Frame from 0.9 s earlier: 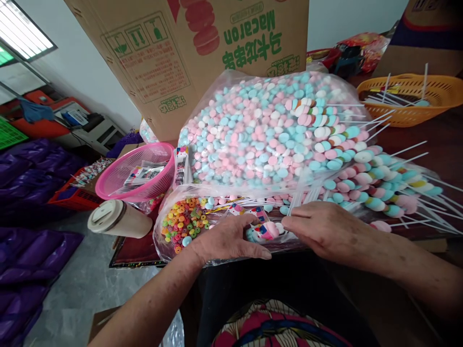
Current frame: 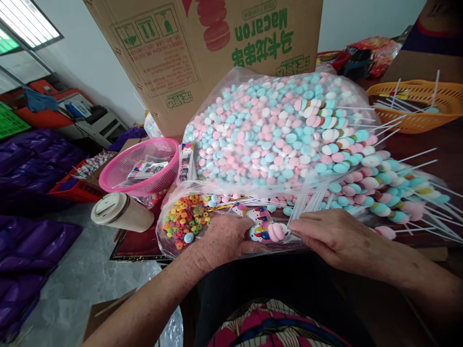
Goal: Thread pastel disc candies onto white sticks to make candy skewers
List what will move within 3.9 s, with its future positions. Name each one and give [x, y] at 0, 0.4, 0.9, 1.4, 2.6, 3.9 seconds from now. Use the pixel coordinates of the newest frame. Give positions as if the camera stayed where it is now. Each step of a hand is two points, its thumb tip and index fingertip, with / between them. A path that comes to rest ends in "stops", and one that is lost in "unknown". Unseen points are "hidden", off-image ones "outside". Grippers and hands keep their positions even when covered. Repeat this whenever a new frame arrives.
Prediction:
pastel candy skewer: [268, 232] [271, 233] [260, 230] [253, 235] [215, 300] [227, 265]
clear printed candy wrapper: [258, 233] [264, 234] [258, 230] [255, 236] [214, 302] [227, 265]
left hand: [268, 251]/[252, 237] [267, 246]/[259, 233] [276, 241]/[264, 237] [253, 236]/[254, 237] [244, 273]/[243, 285] [232, 242]/[233, 257]
right hand: [302, 231]/[296, 240] [299, 234]/[299, 244] [287, 228]/[284, 238] [274, 224]/[277, 236] [242, 269]/[235, 267] [235, 235]/[222, 215]

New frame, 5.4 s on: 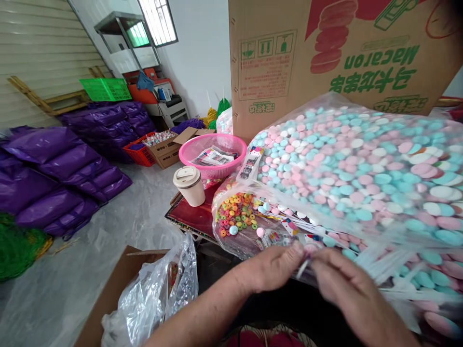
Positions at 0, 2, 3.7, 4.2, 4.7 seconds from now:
clear printed candy wrapper: hidden [292, 249] [292, 249] [307, 261] [315, 291]
left hand: [302, 235]/[323, 273] [268, 243]/[269, 237] [297, 226]/[294, 230] [360, 270]/[362, 277] [347, 282]/[339, 293]

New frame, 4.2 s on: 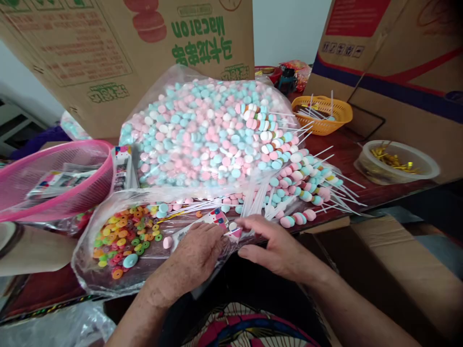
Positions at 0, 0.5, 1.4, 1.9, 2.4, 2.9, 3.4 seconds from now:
pastel candy skewer: [298, 219] [298, 219] [279, 230] [265, 237] [266, 218] [266, 245] [275, 237]
clear printed candy wrapper: [226, 237] [239, 256] [229, 241] [229, 248] [226, 240] [230, 251] [229, 248]
left hand: [225, 241]/[233, 242] [225, 255]/[225, 267] [217, 249]/[226, 243] [208, 251]/[215, 253] [201, 252]/[209, 254] [206, 249]/[214, 252] [200, 252]/[210, 253]
right hand: [243, 246]/[235, 228] [242, 256]/[241, 255] unknown

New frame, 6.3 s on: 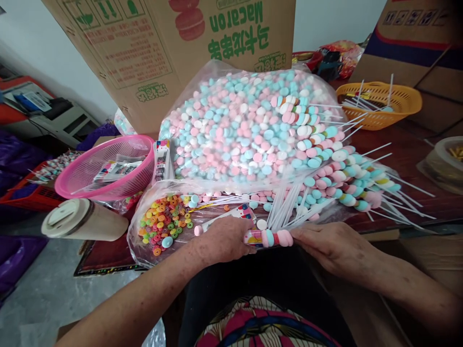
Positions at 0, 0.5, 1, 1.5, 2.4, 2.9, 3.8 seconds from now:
pastel candy skewer: [268, 238] [269, 238] [268, 239] [271, 243] [263, 232] [259, 245] [262, 239]
clear printed candy wrapper: [251, 238] [259, 236] [252, 236] [222, 277] [243, 233] [242, 247] [248, 234]
left hand: [253, 250]/[249, 239] [259, 243]/[253, 230] [264, 251]/[251, 234] [290, 280]/[280, 233] [234, 250]/[234, 245] [253, 273]/[242, 258] [250, 244]/[244, 230]
right hand: [302, 240]/[292, 246] [301, 242]/[294, 252] [313, 242]/[295, 243] [304, 237]/[288, 237] [310, 226]/[292, 229] [301, 240]/[283, 237] [301, 243]/[285, 239]

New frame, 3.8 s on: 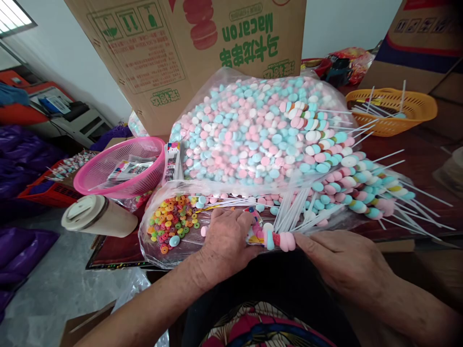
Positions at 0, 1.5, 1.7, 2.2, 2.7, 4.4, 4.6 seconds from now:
clear printed candy wrapper: [255, 235] [249, 242] [249, 236] [255, 245] [255, 243] [248, 240] [251, 241]
left hand: [258, 245]/[251, 231] [253, 256]/[245, 242] [262, 259]/[253, 242] [272, 278]/[259, 254] [271, 274]/[262, 249] [251, 263]/[245, 249] [251, 250]/[244, 237]
right hand: [310, 246]/[293, 241] [305, 237]/[292, 240] [309, 240]/[292, 238] [308, 232]/[295, 238] [299, 235]/[284, 236] [299, 237]/[284, 236] [293, 240]/[288, 246]

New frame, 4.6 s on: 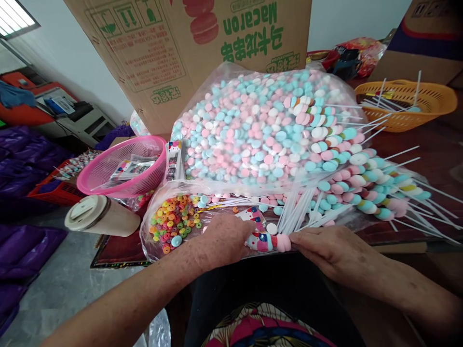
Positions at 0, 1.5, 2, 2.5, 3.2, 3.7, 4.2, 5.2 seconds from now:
pastel candy skewer: [266, 243] [263, 238] [269, 240] [268, 245] [266, 243] [266, 242] [263, 237] [233, 209]
clear printed candy wrapper: [254, 242] [256, 238] [256, 235] [262, 247] [260, 244] [260, 243] [250, 236] [227, 205]
left hand: [254, 251]/[246, 238] [268, 254]/[260, 239] [269, 253]/[264, 246] [275, 272]/[276, 240] [269, 261]/[265, 243] [270, 257]/[262, 247] [255, 245]/[251, 236] [215, 182]/[220, 183]
right hand: [297, 242]/[292, 248] [310, 243]/[297, 248] [317, 249]/[303, 253] [299, 244]/[292, 249] [302, 243]/[291, 250] [301, 243]/[290, 251] [308, 243]/[298, 250] [262, 227]/[262, 243]

